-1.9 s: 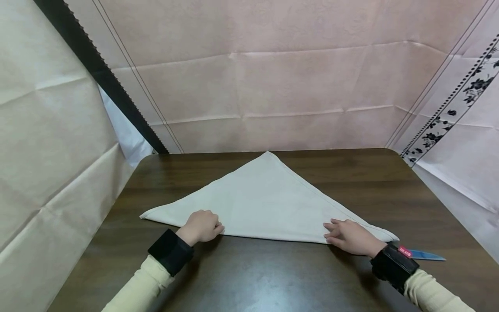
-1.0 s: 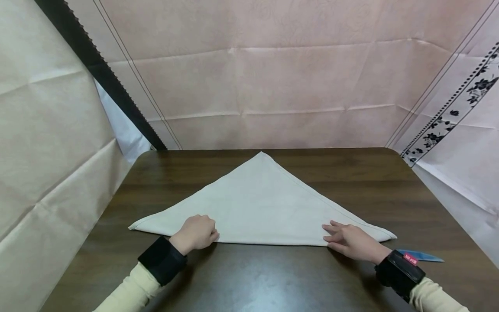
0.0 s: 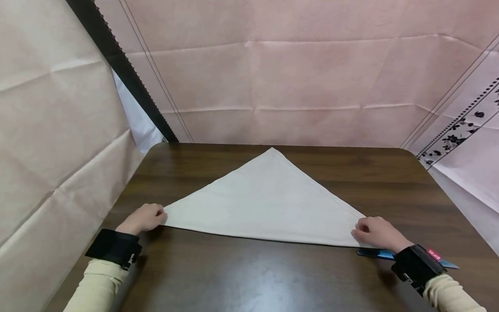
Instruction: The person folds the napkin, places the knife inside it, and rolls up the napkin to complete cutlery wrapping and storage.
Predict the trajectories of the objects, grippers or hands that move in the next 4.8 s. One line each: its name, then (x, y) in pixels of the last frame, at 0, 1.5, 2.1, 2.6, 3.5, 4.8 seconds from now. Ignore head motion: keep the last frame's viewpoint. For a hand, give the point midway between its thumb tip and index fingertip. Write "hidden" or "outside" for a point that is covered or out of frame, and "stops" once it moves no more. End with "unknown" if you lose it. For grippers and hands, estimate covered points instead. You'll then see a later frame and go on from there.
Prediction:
blue table knife: (392, 255) (392, 255) (392, 255) (402, 254) (434, 268) (379, 235)
left hand: (163, 218) (147, 213) (151, 210) stops
right hand: (353, 237) (260, 240) (374, 253) (395, 260) (403, 268) (359, 238)

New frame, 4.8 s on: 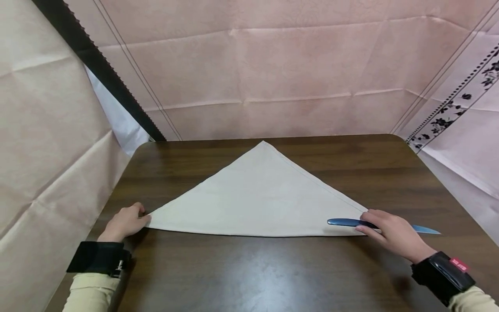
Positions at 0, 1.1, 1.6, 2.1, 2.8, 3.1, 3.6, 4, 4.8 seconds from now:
blue table knife: (379, 226) (350, 213) (332, 213) (312, 215) (282, 217) (274, 222) (269, 227) (271, 231) (272, 226)
right hand: (356, 229) (323, 217) (306, 216) (286, 217) (259, 220) (252, 223) (250, 227) (250, 229) (255, 227)

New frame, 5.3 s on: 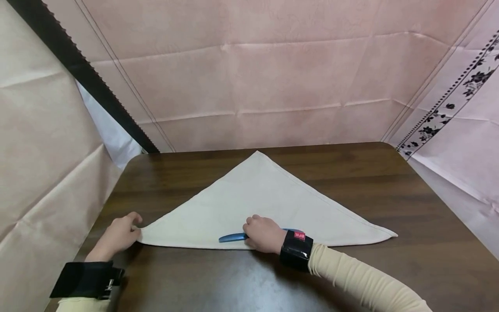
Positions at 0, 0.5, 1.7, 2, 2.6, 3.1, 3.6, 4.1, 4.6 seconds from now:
blue table knife: (260, 235) (240, 238) (240, 238) (240, 238) (240, 238) (240, 238) (240, 238) (240, 238) hidden
left hand: (139, 226) (163, 213) (210, 210) (213, 210) (209, 217) (198, 224) (206, 233) (215, 234) (219, 239)
right hand: (245, 238) (237, 233) (207, 216) (207, 217) (220, 215) (241, 211) (273, 210) (290, 214) (302, 224)

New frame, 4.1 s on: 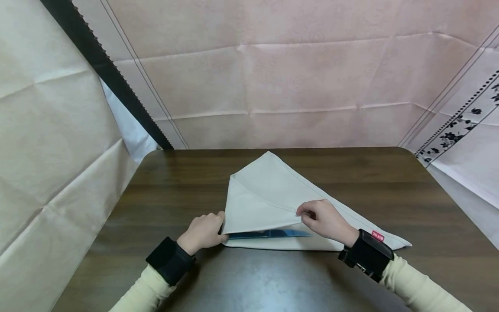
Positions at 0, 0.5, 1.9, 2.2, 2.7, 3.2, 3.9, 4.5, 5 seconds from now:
left hand: (223, 231) (227, 236) (236, 243) (236, 243) (259, 241) (305, 247) (311, 247) (310, 249) (314, 241)
right hand: (298, 216) (310, 227) (316, 245) (318, 246) (317, 245) (325, 244) (377, 244) (406, 247) (381, 225)

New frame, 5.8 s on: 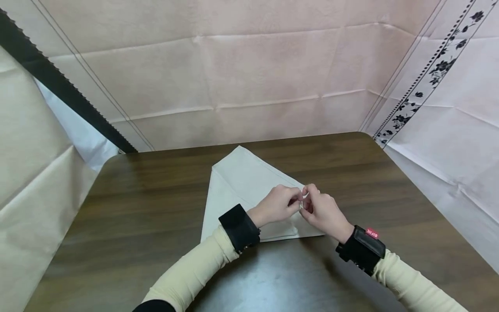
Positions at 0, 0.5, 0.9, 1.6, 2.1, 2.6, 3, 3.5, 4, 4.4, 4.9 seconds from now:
left hand: (297, 202) (262, 198) (244, 202) (207, 216) (201, 232) (203, 244) (207, 242) (209, 242) (209, 235) (207, 231) (205, 232)
right hand: (302, 205) (305, 223) (299, 227) (284, 233) (282, 237) (283, 239) (280, 242) (281, 241) (275, 243) (274, 233) (276, 225)

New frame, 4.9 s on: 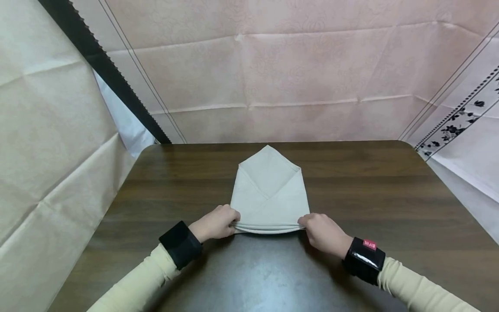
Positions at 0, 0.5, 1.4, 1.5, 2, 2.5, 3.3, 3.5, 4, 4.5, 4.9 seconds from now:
left hand: (231, 228) (234, 224) (238, 224) (237, 222) (240, 216) (243, 211) (244, 218) (243, 219) (241, 218) (244, 217) (245, 212)
right hand: (303, 229) (302, 219) (305, 223) (306, 222) (306, 212) (310, 212) (307, 216) (310, 218) (308, 222) (310, 225) (312, 223)

